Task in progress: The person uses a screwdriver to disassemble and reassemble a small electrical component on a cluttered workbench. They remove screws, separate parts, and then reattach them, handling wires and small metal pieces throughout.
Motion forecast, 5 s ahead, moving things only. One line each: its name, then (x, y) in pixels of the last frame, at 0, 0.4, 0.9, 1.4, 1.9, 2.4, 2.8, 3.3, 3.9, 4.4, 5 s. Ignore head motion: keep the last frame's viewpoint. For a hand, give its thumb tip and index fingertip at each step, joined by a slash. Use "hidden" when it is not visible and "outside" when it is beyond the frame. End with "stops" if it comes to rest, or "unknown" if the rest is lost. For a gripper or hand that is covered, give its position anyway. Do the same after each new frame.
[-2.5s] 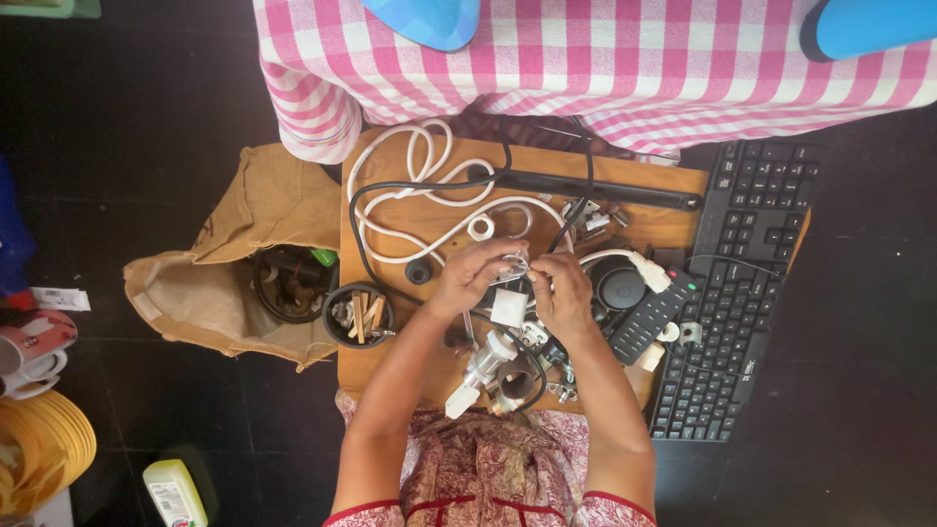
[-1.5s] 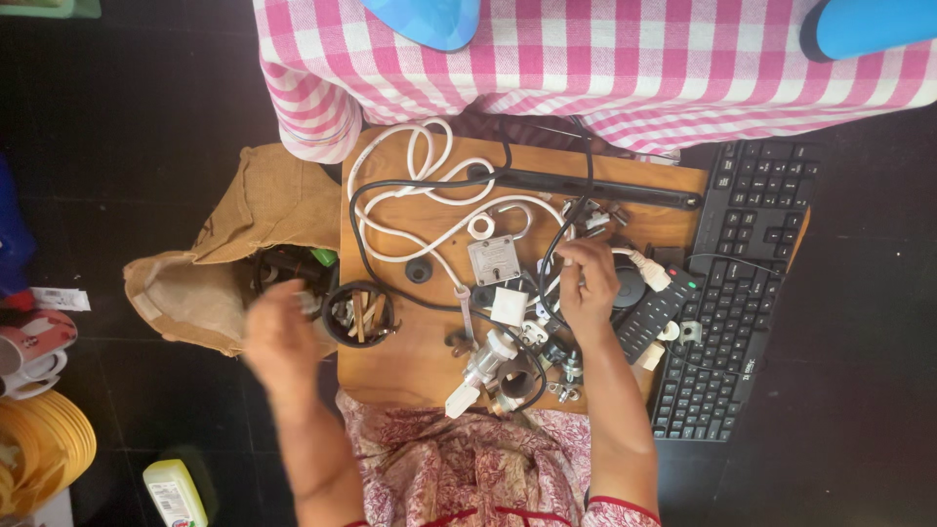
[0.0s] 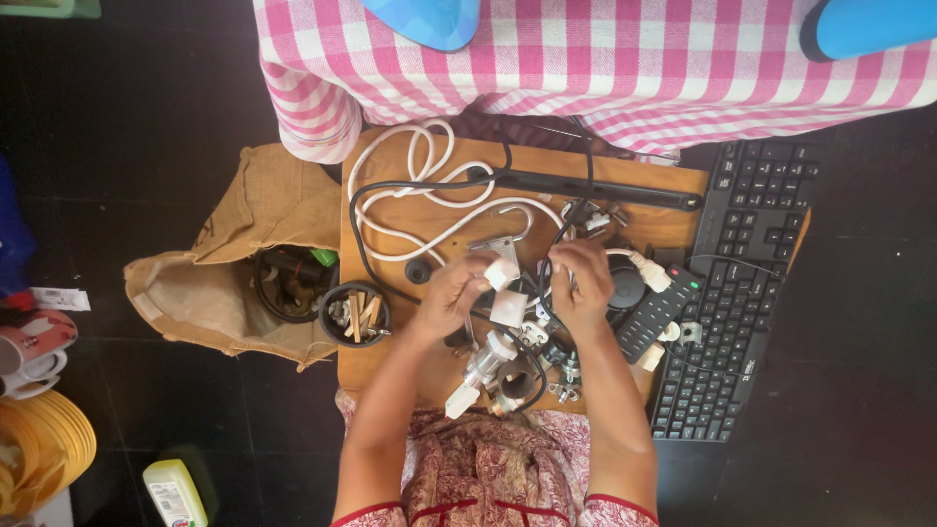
white square adapter: (508, 309) (508, 309) (508, 309) (507, 309) (507, 309) (487, 274) (516, 284) (469, 259) (474, 250) (477, 247) (479, 245)
left hand: (489, 278)/(490, 268) (503, 284)/(506, 278) (510, 295)/(510, 265) (515, 324)/(525, 293) (514, 342)/(512, 293) (496, 297)/(490, 256) (503, 293)/(509, 270) (450, 252)/(453, 240) (455, 248)/(458, 233) (459, 244)/(462, 229) (463, 241)/(466, 224)
right hand: (560, 260)/(556, 251) (509, 293)/(514, 266) (512, 296)/(520, 270) (541, 264)/(539, 252) (554, 260)/(550, 251) (513, 312)/(523, 271) (513, 303)/(524, 274) (615, 250)/(608, 241) (541, 263)/(550, 234) (604, 253)/(611, 234) (567, 305)/(575, 280)

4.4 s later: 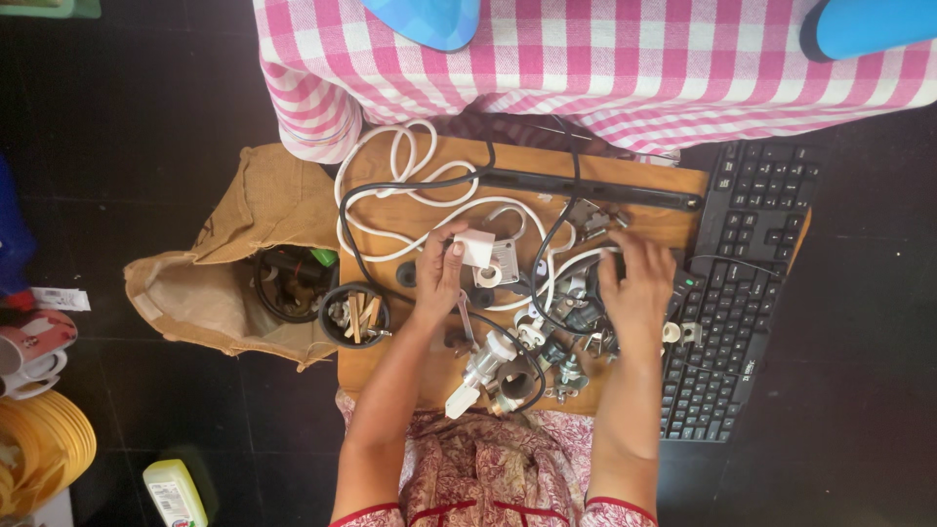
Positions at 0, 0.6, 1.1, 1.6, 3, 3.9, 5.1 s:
white square adapter: (476, 247) (479, 245) (489, 252) (494, 255) hidden hidden (489, 260)
small white plastic clip: hidden hidden hidden hidden (529, 277) (506, 268) (318, 292)
left hand: (458, 244)/(462, 229) (463, 241)/(466, 224) (473, 247)/(477, 230) (477, 249)/(478, 233) (529, 294)/(518, 278) (508, 285)/(500, 273) (338, 302)/(327, 305)
right hand: (604, 253)/(610, 234) (567, 305)/(575, 280) (571, 308)/(567, 287) (552, 311)/(554, 292) (561, 297)/(564, 289) (531, 316)/(528, 310) (541, 274)/(531, 267)

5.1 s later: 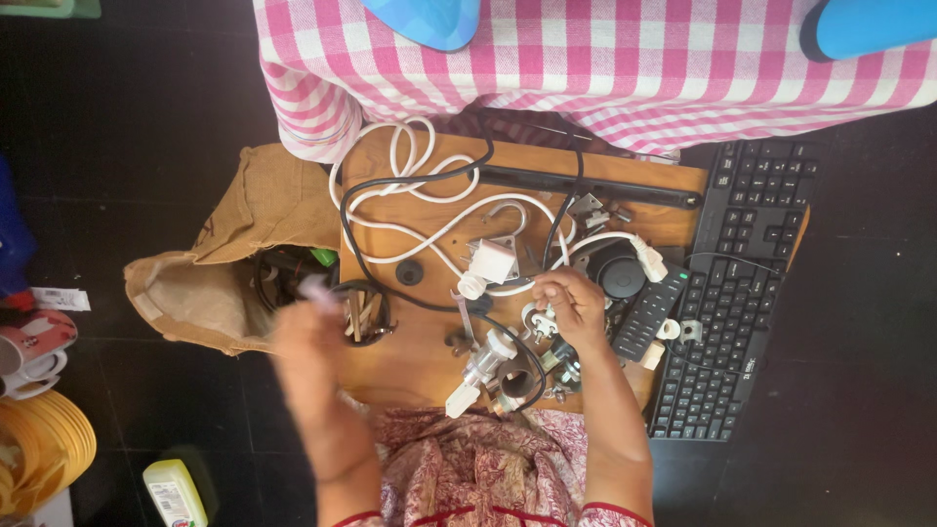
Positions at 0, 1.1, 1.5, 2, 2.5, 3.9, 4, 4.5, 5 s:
small dark metal component: hidden hidden hidden hidden (630, 265) (560, 269) (554, 275) (541, 270) (542, 272)
left hand: (338, 303)/(327, 306) (540, 304)/(537, 300) (521, 319)/(532, 306) (517, 304)/(521, 294) (471, 265)/(476, 255) (466, 321)/(461, 308) (511, 302)/(507, 288) (531, 277)/(532, 264) (524, 281)/(531, 270)
right hand: (541, 274)/(531, 267) (573, 267)/(574, 258) (572, 266)/(573, 257) (509, 310)/(512, 289) (630, 262)/(640, 240) (554, 264)/(566, 244) (547, 268)/(554, 250) (540, 267)/(542, 253) (539, 269)/(541, 253)

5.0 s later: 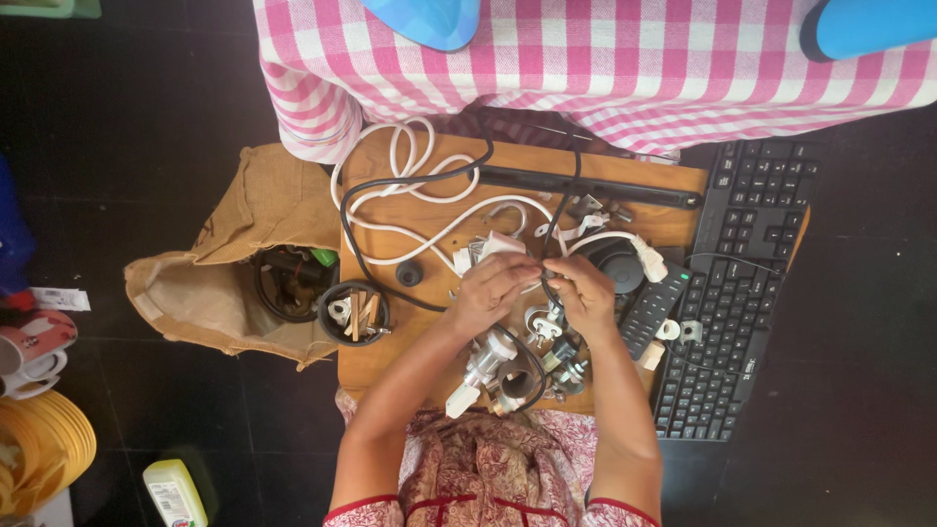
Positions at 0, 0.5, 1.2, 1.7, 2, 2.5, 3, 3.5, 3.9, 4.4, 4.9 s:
right hand: (542, 269)/(544, 253) (545, 270)/(548, 253) (545, 278)/(550, 259) (540, 273)/(546, 252) (545, 270)/(548, 258) (543, 272)/(546, 257) (561, 305)/(544, 259) (570, 311)/(545, 257) (546, 294)/(544, 260) (531, 285)/(548, 258) (534, 279)/(544, 263)

